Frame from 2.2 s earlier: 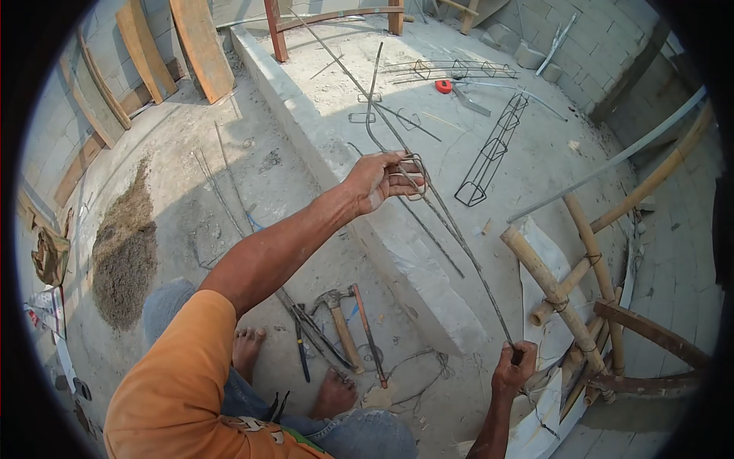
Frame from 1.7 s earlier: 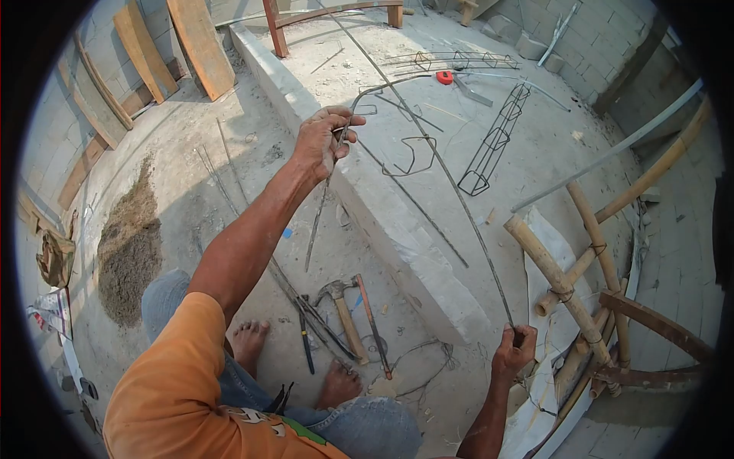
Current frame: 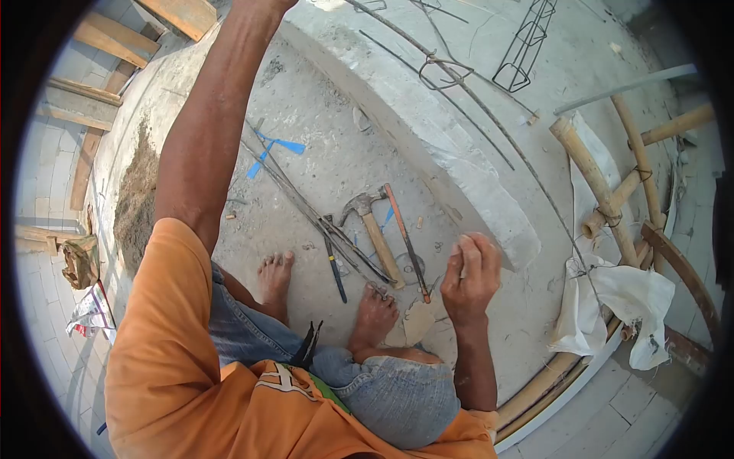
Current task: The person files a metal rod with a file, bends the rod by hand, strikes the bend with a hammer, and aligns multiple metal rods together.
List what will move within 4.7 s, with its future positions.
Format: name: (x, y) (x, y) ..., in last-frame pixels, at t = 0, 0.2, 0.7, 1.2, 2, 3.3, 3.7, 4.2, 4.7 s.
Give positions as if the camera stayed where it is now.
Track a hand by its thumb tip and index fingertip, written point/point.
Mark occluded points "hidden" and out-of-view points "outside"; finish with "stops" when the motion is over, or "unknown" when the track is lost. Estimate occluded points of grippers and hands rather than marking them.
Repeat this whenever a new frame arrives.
long straight steel rod: (470, 94) (448, 83) outside outside outside outside outside outside (147, 1)
small rectangular wire stirrup: (444, 73) (456, 97) (480, 54) (418, 51) (293, 46) (270, 86) (153, 97) (474, 181) (468, 202)
claw hammer with wooden handle: (375, 232) (372, 228) (380, 223) (410, 212) (440, 30) (383, 130) (487, 186) (491, 206) (491, 234)
crumpled white woven sack: (614, 308) (643, 307) (632, 383) (547, 405) (488, 378) (322, 441) (319, 408) outside hidden
right hand: (458, 248)/(463, 237) (371, 244)/(377, 230) (375, 231)/(388, 225) (383, 217)/(398, 205) (423, 54)/(470, 26) (383, 159)/(440, 149) (511, 230)/(535, 230) (502, 244)/(516, 242) (506, 259)/(516, 261)

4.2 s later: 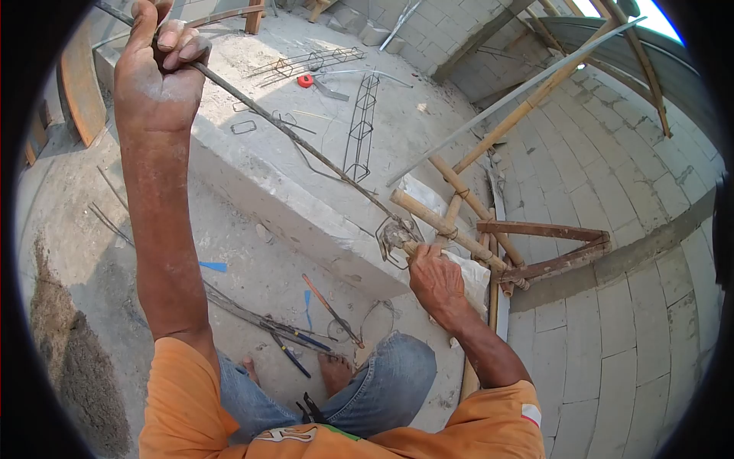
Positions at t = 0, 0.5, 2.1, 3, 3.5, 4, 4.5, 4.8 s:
long straight steel rod: (264, 114) (230, 116) (319, 93) (381, 145) (348, 118) (314, 91) (280, 67) (283, 69)
small rectangular wire stirrup: (392, 242) (386, 254) (423, 287) (444, 271) (444, 294) (444, 315) (444, 333) (444, 334)
claw hammer with wooden handle: (409, 246) (408, 259) (434, 301) (452, 289) (447, 310) (442, 329) (437, 345) (428, 346)
crumpled white woven sack: (468, 287) (466, 285) (462, 303) (468, 290) (452, 299) (437, 306) (423, 313) (423, 313)
left hand: (140, 6)/(166, 1) (99, 26)/(125, 11) unknown
right hand: (419, 256)/(423, 253) (419, 265)/(423, 264) (431, 307)/(437, 307) (450, 293)/(459, 293) unknown

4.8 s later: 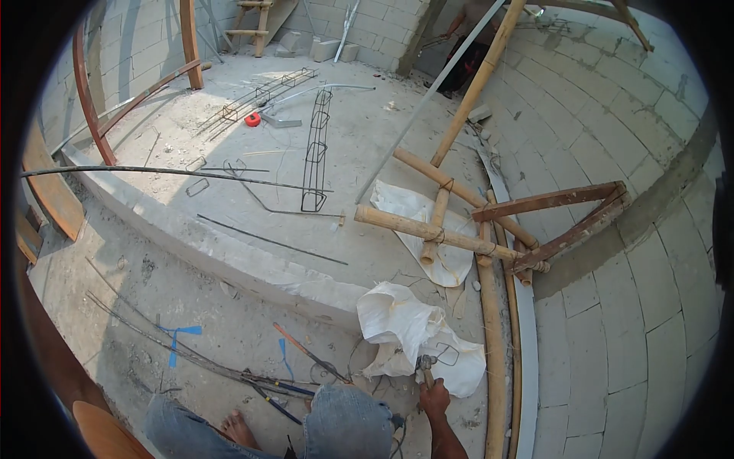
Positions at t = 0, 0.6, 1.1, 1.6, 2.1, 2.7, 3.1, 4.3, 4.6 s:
long straight steel rod: (109, 169) (108, 176) (105, 181) (109, 192) (107, 195) (109, 202) (114, 207) (133, 221) (136, 224)
claw hammer with wooden handle: (428, 374) (419, 376) (415, 380) (412, 381) stops
right hand: (424, 382)/(435, 382) (415, 384)/(426, 384) (411, 387)/(422, 386) (408, 389)/(419, 387) (406, 389)/(417, 387) stops

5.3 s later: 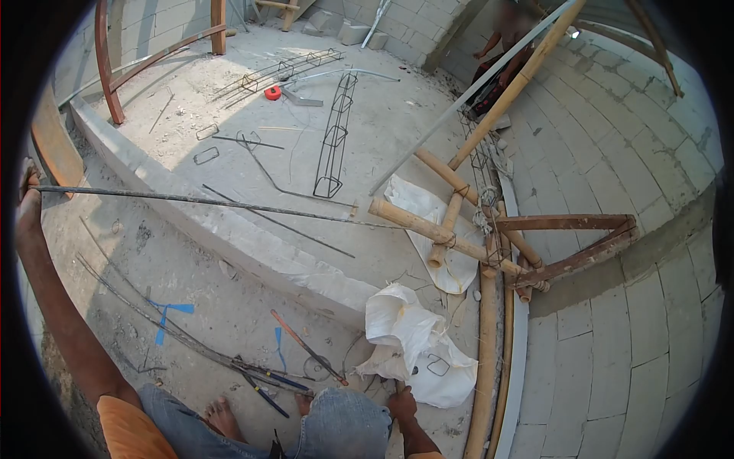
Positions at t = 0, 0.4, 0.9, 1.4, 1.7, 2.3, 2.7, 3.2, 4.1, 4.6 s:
long straight steel rod: (143, 195) (141, 194) (137, 192) (138, 192) (134, 190) (104, 200) (127, 234) (155, 268) (173, 321) (183, 304)
right hand: (394, 392)/(403, 390) (394, 392)/(404, 390) (394, 392)/(404, 389) (394, 392)/(404, 389) (393, 393)/(403, 389) (392, 392)/(405, 388) (386, 393)/(401, 388) (326, 395)/(341, 391) (294, 379)/(297, 371) (280, 386)/(279, 371)

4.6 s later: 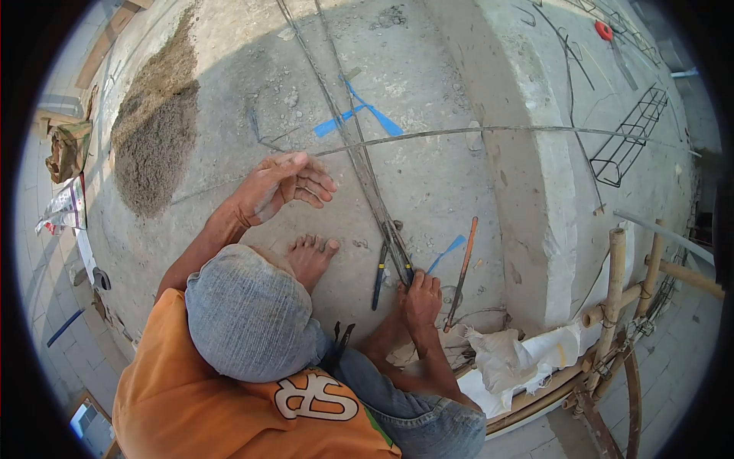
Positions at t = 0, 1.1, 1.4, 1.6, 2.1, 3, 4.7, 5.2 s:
bundle of thin steel rods: (358, 155) (356, 120) (367, 118) (375, 127) (381, 152) (380, 121) (496, 353) (469, 315)
left hand: (304, 148)/(326, 164) (313, 54)/(317, 70) (355, 60)/(364, 75) (355, 68)/(363, 76) (343, 59)/(353, 60) (337, 36)/(351, 43) (467, 253)/(479, 275) (440, 187)/(457, 200)
right hand: (403, 284)/(418, 273) (432, 288)/(433, 292) (432, 284)/(431, 280) (432, 275)/(430, 276) (453, 301)/(448, 309) (437, 260)/(448, 249) (428, 321)/(439, 318) unknown

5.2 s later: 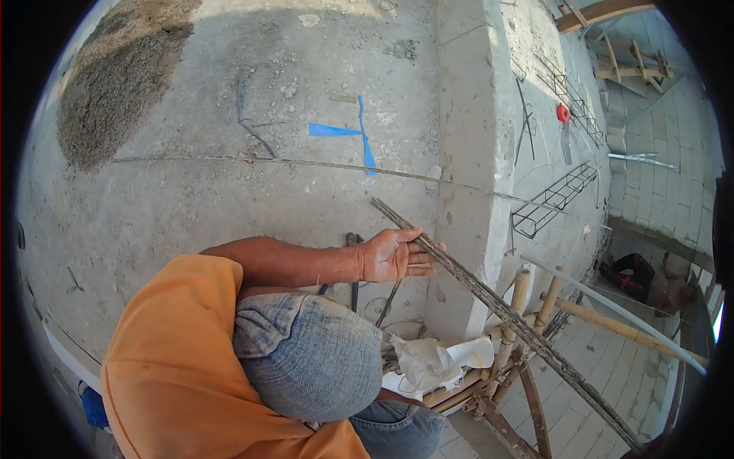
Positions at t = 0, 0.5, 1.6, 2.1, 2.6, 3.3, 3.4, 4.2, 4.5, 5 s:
long straight steel rod: (367, 170) (367, 170) (367, 170) (367, 170) (343, 177) (342, 175) (336, 187) (307, 202) (302, 203) (302, 207)
bundle of thin steel rods: (510, 318) (507, 324) (249, 184) (287, 188) (355, 181) (355, 179) (347, 188) (272, 200) (266, 199) (275, 200)
left hand: (423, 224)/(436, 237) (404, 233)/(414, 244) (130, 164)/(139, 161) (136, 154)/(145, 148) (111, 156)/(117, 163) (87, 143)/(90, 157) (90, 148)/(93, 162) (146, 165)/(154, 169) (143, 164)/(155, 168) (139, 159)/(158, 162)

